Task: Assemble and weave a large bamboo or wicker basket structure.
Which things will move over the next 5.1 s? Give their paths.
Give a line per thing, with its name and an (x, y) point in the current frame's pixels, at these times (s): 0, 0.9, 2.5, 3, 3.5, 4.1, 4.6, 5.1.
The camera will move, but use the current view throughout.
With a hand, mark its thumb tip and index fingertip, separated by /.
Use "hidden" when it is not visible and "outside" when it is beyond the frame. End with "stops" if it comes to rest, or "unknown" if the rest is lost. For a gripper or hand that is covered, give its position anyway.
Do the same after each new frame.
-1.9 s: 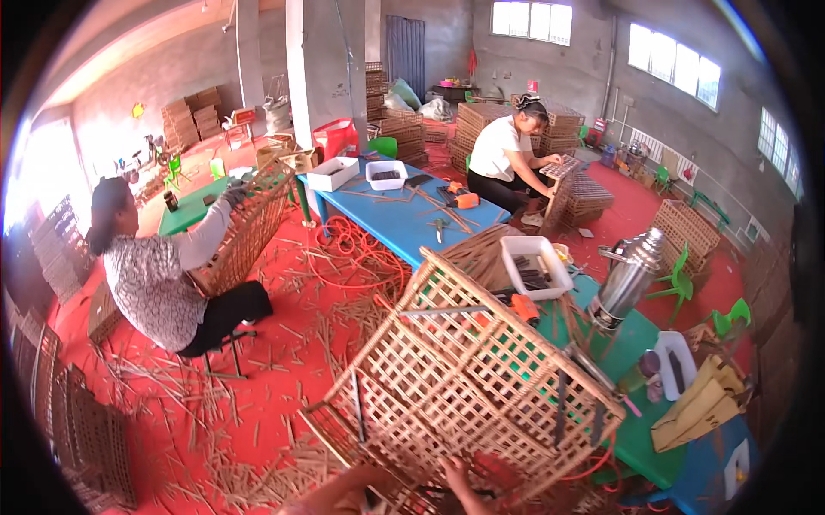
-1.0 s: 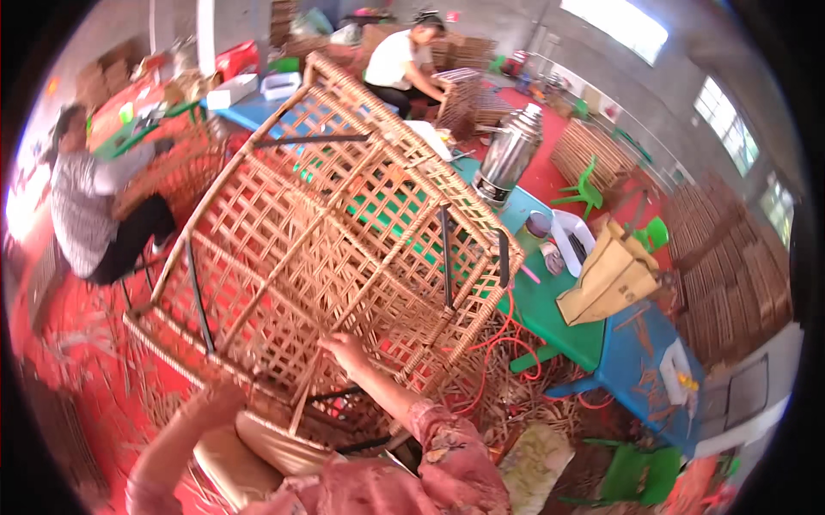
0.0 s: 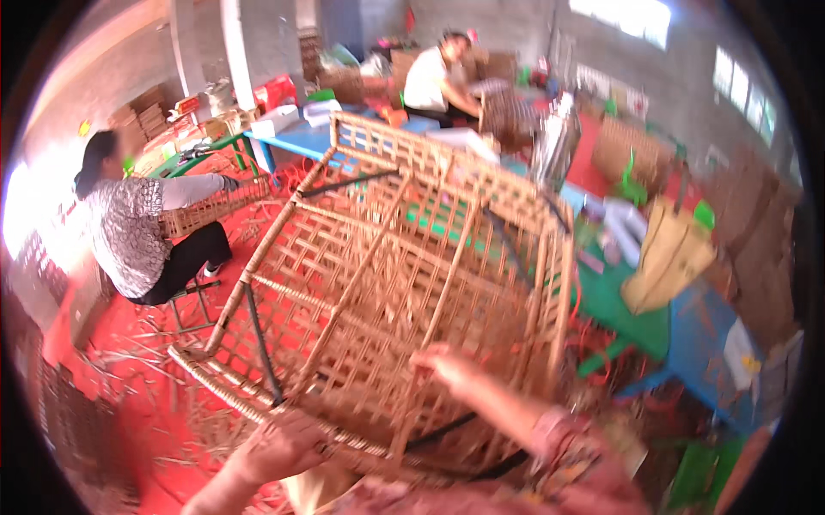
large woven wicker basket frame: (393, 296) (370, 304) (379, 338) (383, 325) (384, 309) stops
long thin wicker binding strip: (407, 412) (411, 399) (410, 418) (405, 416) (407, 413) (377, 415) (379, 401) (378, 402)
right hand: (413, 354)/(413, 360) (405, 336)/(407, 345) (409, 343)/(411, 349) (410, 341)/(411, 349) (408, 347)/(410, 354) (386, 366)/(388, 378) (428, 322)/(427, 325) (435, 345)/(433, 336)

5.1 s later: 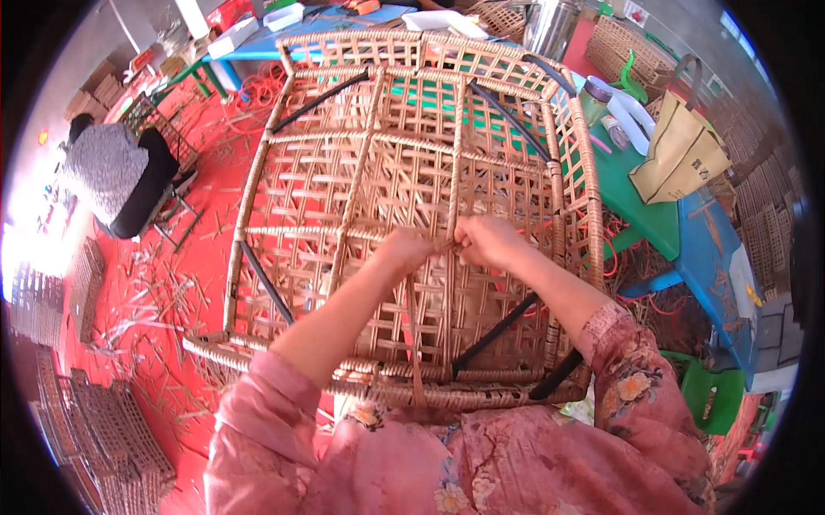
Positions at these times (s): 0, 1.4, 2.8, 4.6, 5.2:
long thin wicker binding strip: (411, 322) (409, 333) (403, 330) (420, 335) (436, 348)
left hand: (439, 254)/(432, 258) (439, 260)/(440, 263) (440, 265)/(440, 264) (448, 269)/(442, 277) (438, 269)/(436, 272)
right hand: (468, 255)/(464, 244) (470, 260)/(466, 249) (463, 262)/(461, 255) (462, 271)/(451, 272) (461, 273)/(450, 273)

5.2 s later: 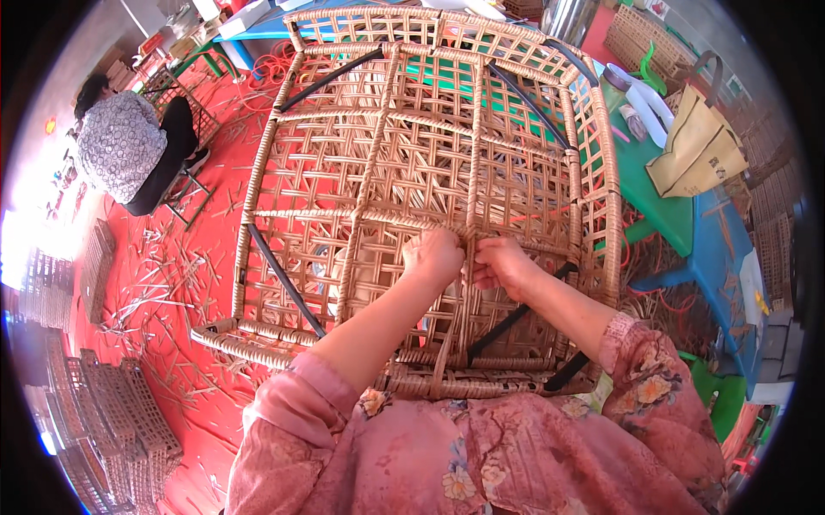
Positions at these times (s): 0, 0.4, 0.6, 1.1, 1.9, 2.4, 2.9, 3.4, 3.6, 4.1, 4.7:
large woven wicker basket frame: (423, 203) (427, 200) (427, 202) (427, 202) (426, 201) (424, 202) (421, 208) (443, 227) (443, 227) (423, 198) (422, 199)
long thin wicker binding strip: (449, 332) (448, 331) (446, 333) (452, 326) (453, 327) (459, 320) (459, 311) (503, 251) (364, 215) (493, 274) (516, 396)
left hand: (454, 253)/(451, 256) (459, 253)/(453, 250) (457, 251)/(452, 252) (471, 242)/(475, 248) (465, 212)/(479, 233) (466, 211)/(476, 236) (472, 235)/(457, 257) (376, 264)/(389, 239) (198, 193)/(200, 170) (476, 235)/(474, 247) (458, 233)/(452, 247)
right hand: (477, 258)/(466, 257) (477, 256)/(473, 256) (477, 256)/(472, 257) (484, 252)/(480, 261) (482, 261)/(490, 266) (509, 220)/(510, 217) (512, 192)/(497, 197) (551, 164)/(525, 178) (519, 183)/(508, 174) (477, 373)/(455, 370) (474, 248)/(483, 258)

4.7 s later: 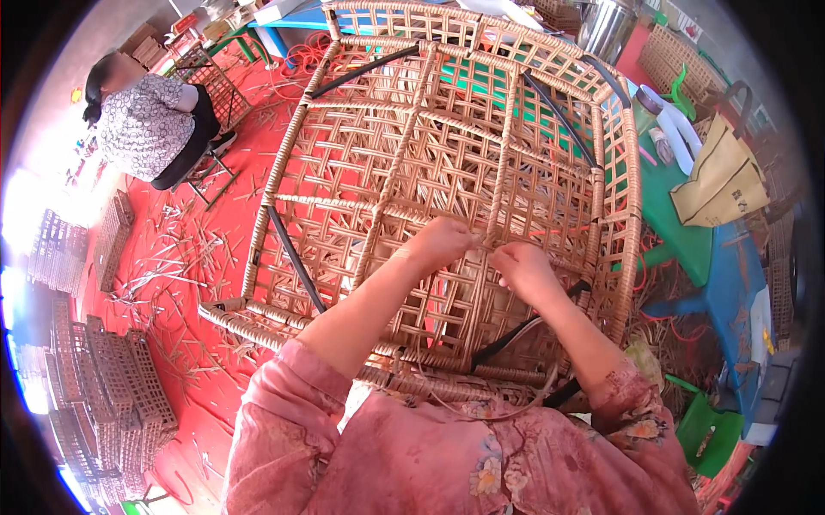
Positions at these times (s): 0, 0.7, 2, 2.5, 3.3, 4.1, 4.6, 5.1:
large woven wicker basket frame: (445, 203) (439, 214) (442, 214) (440, 216) (437, 220) stops
long thin wicker binding strip: (516, 409) (540, 388) (498, 312) (482, 321) (480, 307) (477, 280) (480, 328) (469, 332)
left hand: (477, 241)/(470, 254) (481, 257)/(468, 258) (477, 258)/(474, 265) (476, 254)/(460, 252) (487, 270)/(479, 273) (467, 272)/(454, 272) (485, 265)/(460, 259) (471, 264)/(461, 252)
right hand: (492, 258)/(499, 268) (498, 264)/(487, 258) (498, 259)/(493, 261) (496, 269)/(487, 259) (488, 300)/(494, 304) (486, 279)/(476, 271) stops

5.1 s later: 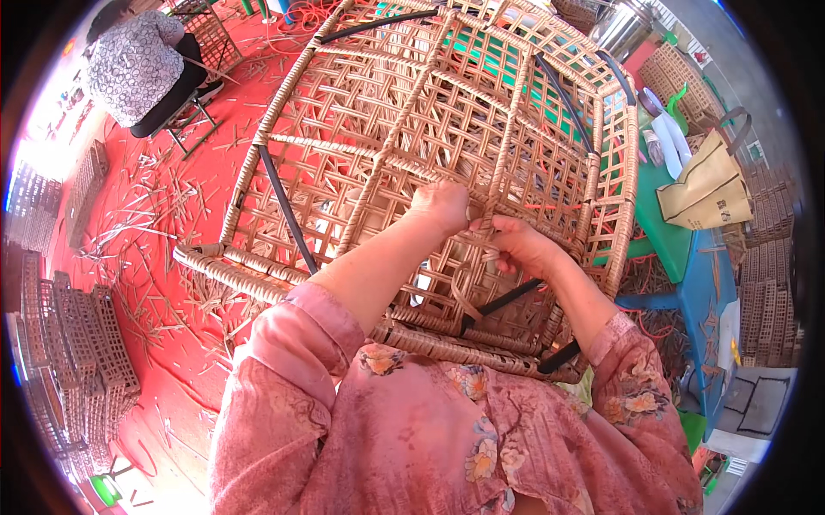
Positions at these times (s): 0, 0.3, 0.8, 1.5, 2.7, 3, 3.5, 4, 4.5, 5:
long thin wicker binding strip: (460, 294) (453, 301) (405, 206) (489, 256) (409, 297) (422, 296) (428, 287) (462, 327) (455, 345) (458, 348)
left hand: (468, 225)/(457, 213) (454, 230)/(452, 224) (317, 180)/(322, 172) (480, 247)/(467, 251) (444, 248)/(431, 254) (441, 239)/(430, 232) (445, 245)/(431, 224) (482, 244)/(463, 242) (459, 255)/(454, 262) (443, 255)/(434, 262)
right hand: (488, 243)/(471, 232) (486, 244)/(476, 238) (486, 247)/(487, 248) (499, 259)/(501, 250) (475, 247)/(470, 240) (474, 258)/(461, 243) (482, 267)/(479, 258) (488, 275)/(503, 277) (494, 231)/(504, 252) (477, 255)/(486, 262)

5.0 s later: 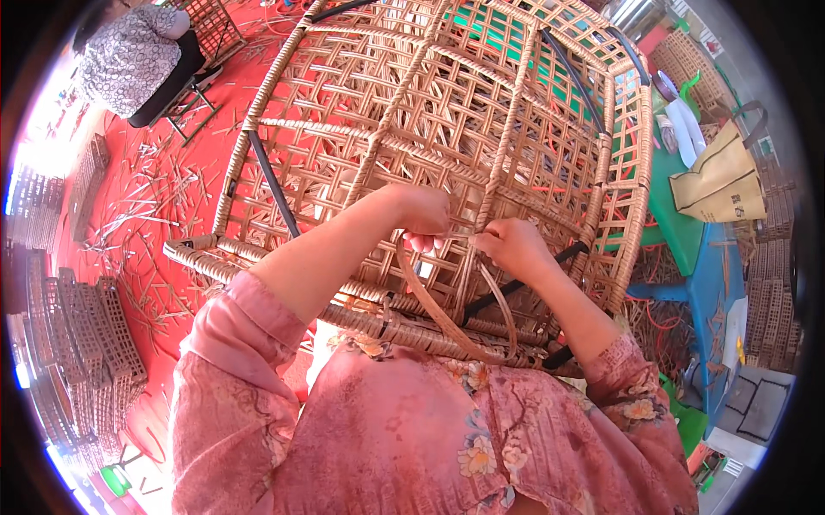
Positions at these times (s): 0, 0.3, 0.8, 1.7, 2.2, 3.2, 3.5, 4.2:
long thin wicker binding strip: (458, 337) (461, 337) (459, 350) (429, 163) (468, 309) (451, 317) (442, 317) (446, 326)
left hand: (444, 239)/(434, 246) (445, 240)/(435, 245) (466, 236)/(443, 238) (382, 125)/(378, 111) (466, 257)/(463, 261) (459, 258)/(450, 267) (441, 256)/(431, 265) (439, 249)/(423, 243)
right hand: (480, 240)/(490, 247) (474, 246)/(480, 251) (482, 252)/(471, 235) (491, 266)/(496, 256) (471, 269)/(479, 286) (473, 237)/(475, 251) (466, 241)/(465, 251) (471, 265)/(468, 257)

